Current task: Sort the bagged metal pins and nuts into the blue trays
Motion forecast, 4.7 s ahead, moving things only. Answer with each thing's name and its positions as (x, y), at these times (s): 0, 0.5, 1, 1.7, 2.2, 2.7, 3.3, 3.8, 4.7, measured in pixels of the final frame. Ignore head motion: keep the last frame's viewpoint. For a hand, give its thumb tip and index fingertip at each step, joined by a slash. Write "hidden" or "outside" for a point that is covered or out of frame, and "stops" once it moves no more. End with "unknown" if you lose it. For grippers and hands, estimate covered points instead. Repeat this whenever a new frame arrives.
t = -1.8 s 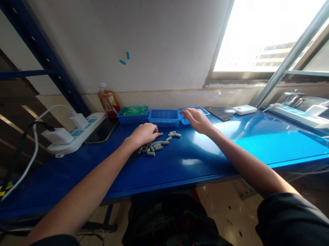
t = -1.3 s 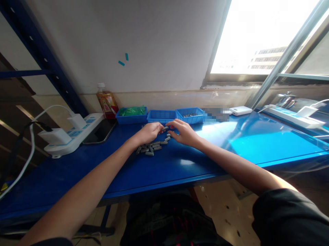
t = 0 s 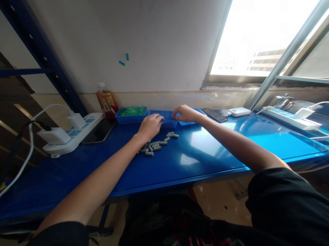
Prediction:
left hand: (161, 123)/(165, 120) (160, 121)/(164, 120) (166, 126)/(165, 122) (157, 122)/(159, 118) (147, 125)/(149, 123) (149, 128)/(151, 127) (152, 136)/(147, 138) (157, 126)/(156, 124) (158, 123)/(160, 129)
right hand: (177, 117)/(172, 118) (169, 119)/(170, 122) (163, 120)/(169, 124) (165, 117)/(166, 118) (167, 120)/(164, 119) (164, 116)/(162, 115) (173, 122)/(171, 119) (171, 122)/(168, 118) (162, 127)/(160, 126)

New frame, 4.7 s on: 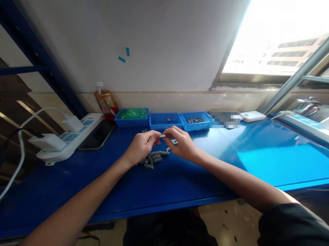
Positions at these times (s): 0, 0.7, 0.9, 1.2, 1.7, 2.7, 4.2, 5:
silver metal pin: (162, 136) (161, 117) (161, 118) (161, 119) stops
silver metal pin: hidden (143, 134) (143, 134) (154, 136) (160, 141) (168, 115) (165, 122) (165, 122)
silver metal pin: hidden (146, 132) (146, 132) hidden hidden hidden (166, 140) (168, 112)
left hand: (160, 134)/(162, 140) (144, 138)/(142, 134) (145, 138)/(142, 135) (159, 137)/(154, 140) (162, 138)/(161, 140) (146, 132)/(145, 130) (168, 142)/(168, 141) (159, 136)/(161, 134)
right hand: (165, 140)/(163, 137) (162, 123)/(161, 121) (162, 121)/(160, 118) (161, 136)/(157, 131) (163, 141)/(163, 144) (167, 118)/(166, 116) (169, 140)/(169, 140) (166, 117)/(166, 114)

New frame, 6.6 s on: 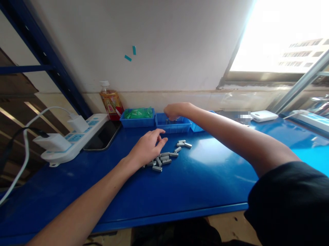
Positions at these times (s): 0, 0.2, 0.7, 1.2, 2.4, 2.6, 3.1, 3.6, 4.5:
silver metal pin: hidden hidden (151, 146) (173, 138) (174, 140) (173, 135) (177, 118) (176, 119) (178, 116)
left hand: (167, 137)/(166, 134) (157, 141)/(156, 138) (152, 147)/(151, 144) (175, 139)/(172, 134) (172, 142)/(171, 144) (169, 139)/(169, 138) (165, 145)/(169, 142) (166, 147)/(170, 146) (151, 145)/(155, 146)
right hand: (172, 119)/(169, 118) (173, 114)/(168, 113) (183, 142)/(179, 138) (176, 150)/(175, 142) (175, 142)/(174, 139) (176, 133)/(173, 133) (178, 120)/(177, 118) (176, 121)/(174, 117) (185, 140)/(183, 136)

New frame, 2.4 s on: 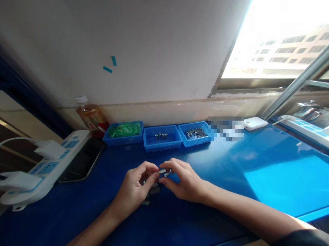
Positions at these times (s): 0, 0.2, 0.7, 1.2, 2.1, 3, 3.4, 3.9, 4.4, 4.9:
silver metal pin: (162, 172) (160, 165) (167, 134) (166, 134) (167, 136) hidden hidden hidden hidden hidden
silver metal pin: hidden hidden hidden hidden (138, 172) (152, 172) (159, 177) (166, 157) (171, 134) (168, 141)
left hand: (159, 174)/(158, 174) (156, 171)/(157, 167) (153, 174)/(158, 169) (154, 176)/(159, 173) (138, 172)/(142, 172) (148, 168)/(152, 165) (157, 178)/(158, 174) (150, 171)/(157, 169) (138, 181)/(149, 174) (138, 187)/(147, 182)
right hand: (162, 177)/(161, 173) (163, 165)/(161, 163) (169, 137)/(167, 134) (166, 137)/(165, 132) (175, 165)/(173, 158) (165, 176)/(162, 169) (163, 179)/(162, 179) (170, 155)/(169, 154) (170, 136)/(172, 135) (174, 148)/(173, 146)

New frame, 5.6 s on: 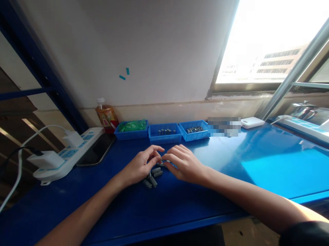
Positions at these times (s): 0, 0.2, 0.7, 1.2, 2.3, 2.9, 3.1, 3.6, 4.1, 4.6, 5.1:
silver metal pin: (160, 163) (163, 159) (165, 156) (170, 128) hidden hidden hidden hidden hidden hidden hidden
silver metal pin: hidden hidden hidden hidden (149, 175) (163, 163) (163, 158) (163, 158) (162, 125) (158, 130) (154, 135)
left hand: (161, 157)/(164, 153) (164, 158)/(164, 154) (162, 154)/(162, 158) (152, 162)/(154, 159) (147, 175)/(148, 173) (159, 160)/(161, 167) (160, 163)/(164, 158) (159, 157)/(162, 164) (160, 166)/(162, 163) (155, 165)/(156, 163) (154, 151)/(154, 161)
right hand: (166, 163)/(162, 160) (166, 160)/(164, 160) (164, 160)/(164, 158) (169, 129)/(168, 128) (172, 152)/(172, 152) (163, 165)/(163, 163) (165, 159)/(166, 161) (164, 160)/(162, 157) (164, 127)/(161, 126) (155, 136)/(154, 135) (158, 158)/(153, 154)

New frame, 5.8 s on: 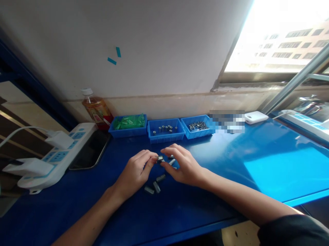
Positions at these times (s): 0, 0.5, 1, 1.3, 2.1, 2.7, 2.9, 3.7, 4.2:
silver metal pin: (160, 159) (159, 159) (160, 128) (160, 128) (159, 133) stops
silver metal pin: hidden hidden hidden hidden (129, 174) (142, 159) (156, 162) (166, 165) (157, 164)
left hand: (156, 159)/(159, 162) (157, 161)/(159, 160) (144, 171)/(143, 169) (132, 177)/(131, 171) (129, 177)/(130, 170) (142, 161)/(141, 162) (153, 161)/(150, 161) (161, 177)/(162, 168) (155, 164)/(159, 166)
right hand: (162, 164)/(161, 157) (162, 163)/(162, 159) (163, 129)/(161, 128) (161, 128)/(158, 127) (160, 145)/(156, 143) (171, 164)/(166, 169) (166, 168)/(162, 161) (159, 173)/(164, 172) (163, 172)/(163, 163)

